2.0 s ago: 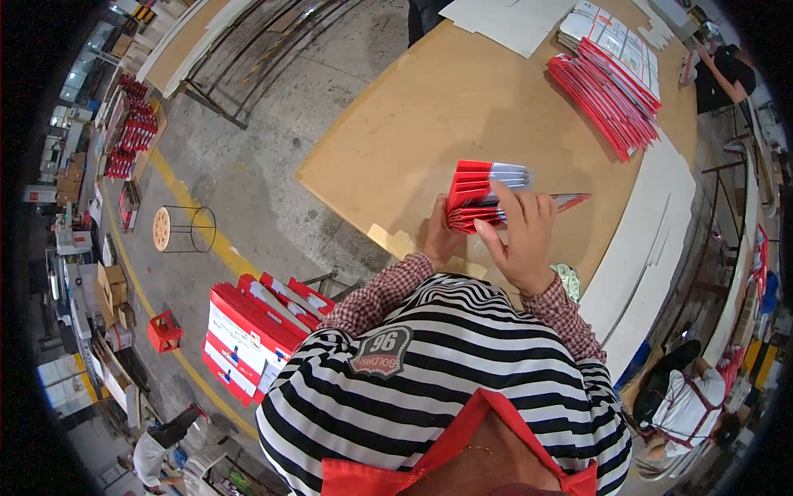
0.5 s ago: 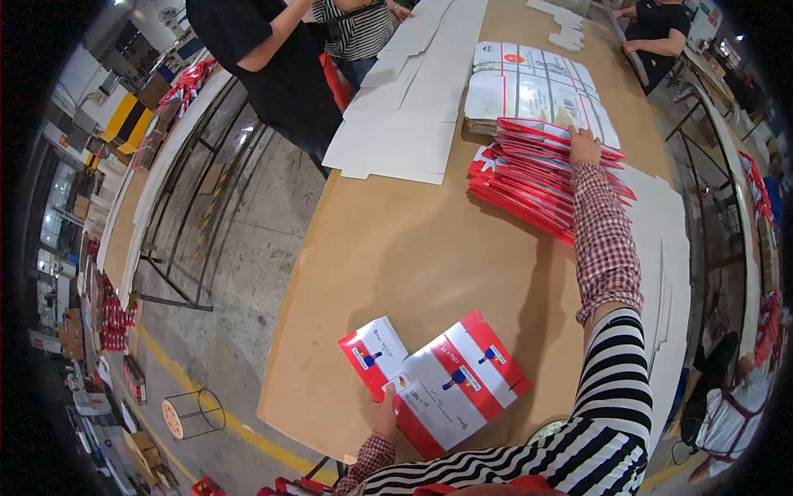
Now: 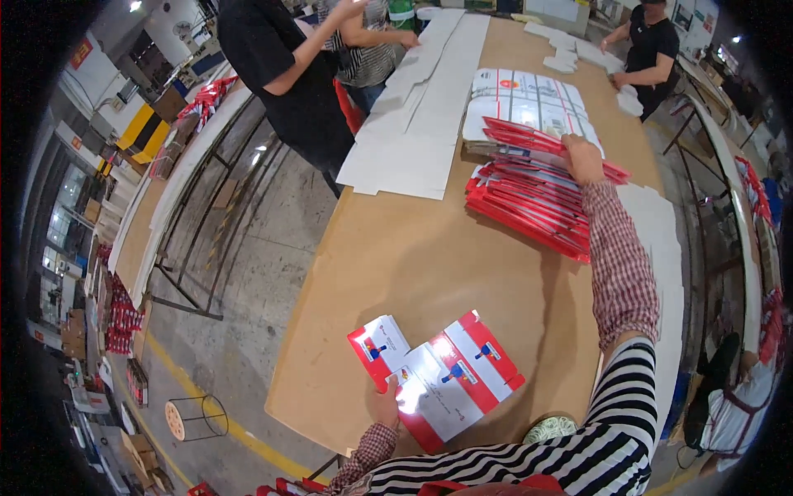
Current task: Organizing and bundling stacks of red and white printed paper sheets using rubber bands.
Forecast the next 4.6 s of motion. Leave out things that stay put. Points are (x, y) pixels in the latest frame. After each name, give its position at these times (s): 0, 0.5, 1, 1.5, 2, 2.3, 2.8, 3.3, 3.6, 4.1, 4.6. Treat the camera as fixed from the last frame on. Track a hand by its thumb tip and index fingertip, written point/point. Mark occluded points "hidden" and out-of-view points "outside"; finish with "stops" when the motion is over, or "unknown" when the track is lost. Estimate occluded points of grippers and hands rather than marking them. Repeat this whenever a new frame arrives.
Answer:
stack of red and white folded cartons: (434, 378) (447, 366) (403, 406) (430, 408) (413, 403) (409, 416) (410, 410) (432, 415) (444, 424) (432, 453) (425, 485)
small batch of red and white folded cartons: (545, 145) (408, 407) (422, 475) hidden hidden hidden hidden hidden hidden hidden hidden
pale rubber band: hidden hidden hidden hidden hidden hidden hidden hidden (523, 468) (435, 471) hidden
left hand: (394, 378)/(391, 373) (391, 372)/(388, 360) (392, 430)/(372, 405) (414, 451)/(373, 423) (410, 435)/(397, 417) (409, 439)/(388, 420) (411, 438)/(394, 419) (425, 445)/(399, 420) (435, 450)/(414, 428) (440, 458)/(415, 429) outside/(450, 480)
right hand: (565, 153)/(566, 145) (432, 392)/(430, 372) (500, 372)/(520, 340) (505, 401)/(507, 384) (557, 401)/(565, 385) (555, 433)/(560, 427) (554, 422)/(558, 421) outside (522, 475)/(527, 463) (442, 485)/(418, 470) (453, 482)/(443, 474)

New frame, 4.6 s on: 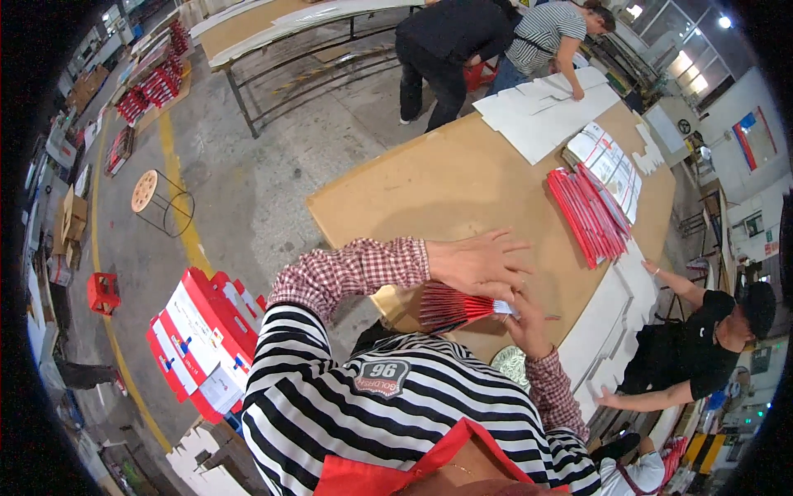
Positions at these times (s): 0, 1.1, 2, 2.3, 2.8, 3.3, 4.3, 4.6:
stack of red and white folded cartons: (468, 306) (459, 293) (422, 310) (419, 301) (419, 274) (434, 311) stops
pale rubber band: hidden (428, 277) hidden hidden (387, 269) (401, 306) stops
left hand: (511, 299)/(516, 290) (456, 303)/(430, 234) (396, 331)/(388, 330) (393, 332)/(389, 325) (388, 317)/(378, 287) (404, 320)/(393, 294) (400, 312)/(394, 294) (401, 310)/(395, 292)
right hand: (494, 313)/(501, 293) (478, 266)/(475, 256) (402, 252)/(405, 240) (395, 249)/(403, 237) (489, 296)/(493, 283) (492, 325)/(513, 301) (441, 353)/(439, 334) (443, 350)/(441, 333)

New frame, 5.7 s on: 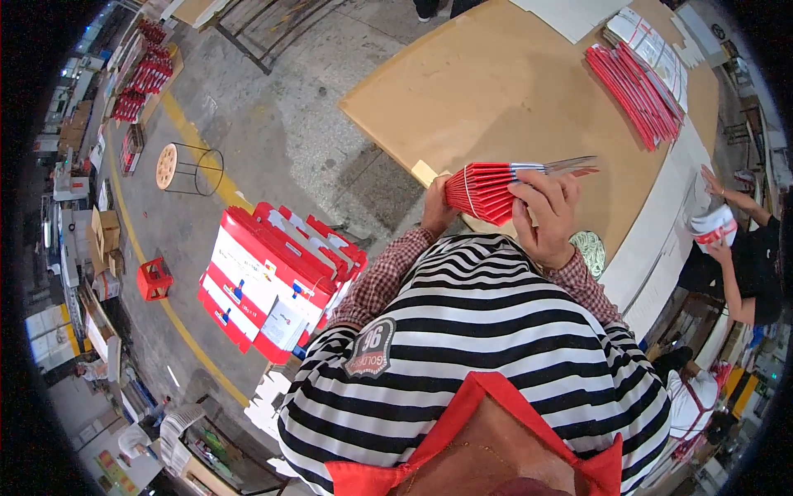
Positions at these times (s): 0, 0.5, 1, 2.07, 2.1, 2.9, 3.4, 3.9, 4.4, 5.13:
stack of red and white folded cartons: (498, 190) (514, 146) (516, 138) (507, 161) (501, 154) (293, 164) (243, 282) (253, 299) (252, 295) (256, 292)
pale rubber band: (468, 190) (492, 143) (504, 131) (546, 227) (546, 232) (404, 245) (317, 254) (310, 250) (313, 249) (318, 247)
left hand: (466, 199)/(453, 180) (476, 193)/(461, 166) (477, 189)/(462, 165) (431, 151)/(430, 130) (423, 141)/(419, 120) (263, 310)/(237, 284) (233, 338)/(237, 331) (245, 340)/(246, 341) (252, 338)/(252, 338) (251, 339)/(253, 333)
right hand: (518, 203)/(516, 188) (612, 164)/(624, 144) (586, 128)/(572, 121) (556, 160)/(537, 164) (551, 156)/(533, 158) (357, 121)/(344, 112) (227, 242)/(230, 231) (244, 259)/(251, 250) (248, 258)/(255, 247) (256, 257)/(266, 248)

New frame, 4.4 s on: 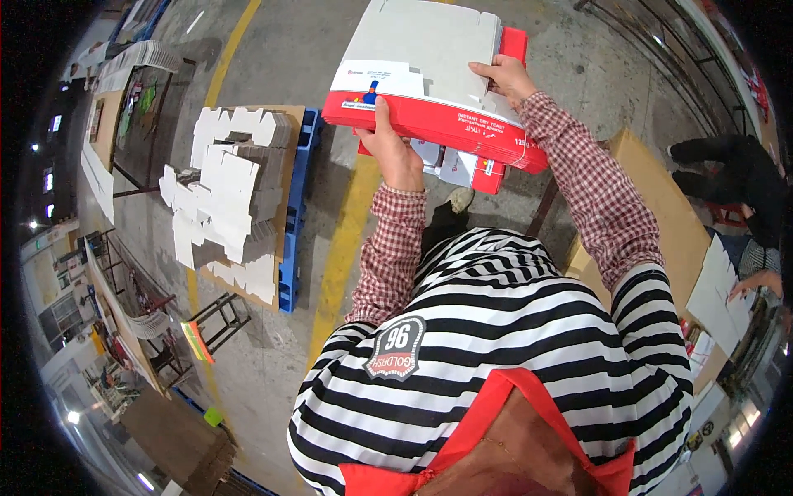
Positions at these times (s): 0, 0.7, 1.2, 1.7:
stack of red and white folded cartons: (428, 81) (430, 85) (443, 89) (451, 98)
pale rubber band: (522, 151) (515, 150) (502, 144) hidden
left hand: (383, 101)/(368, 97) (376, 99)/(374, 95) (361, 95)/(382, 91) (329, 104)/(317, 95)
right hand: (468, 64)/(476, 67) (464, 71)/(474, 79) (489, 73)/(497, 66) (574, 174)/(576, 164)

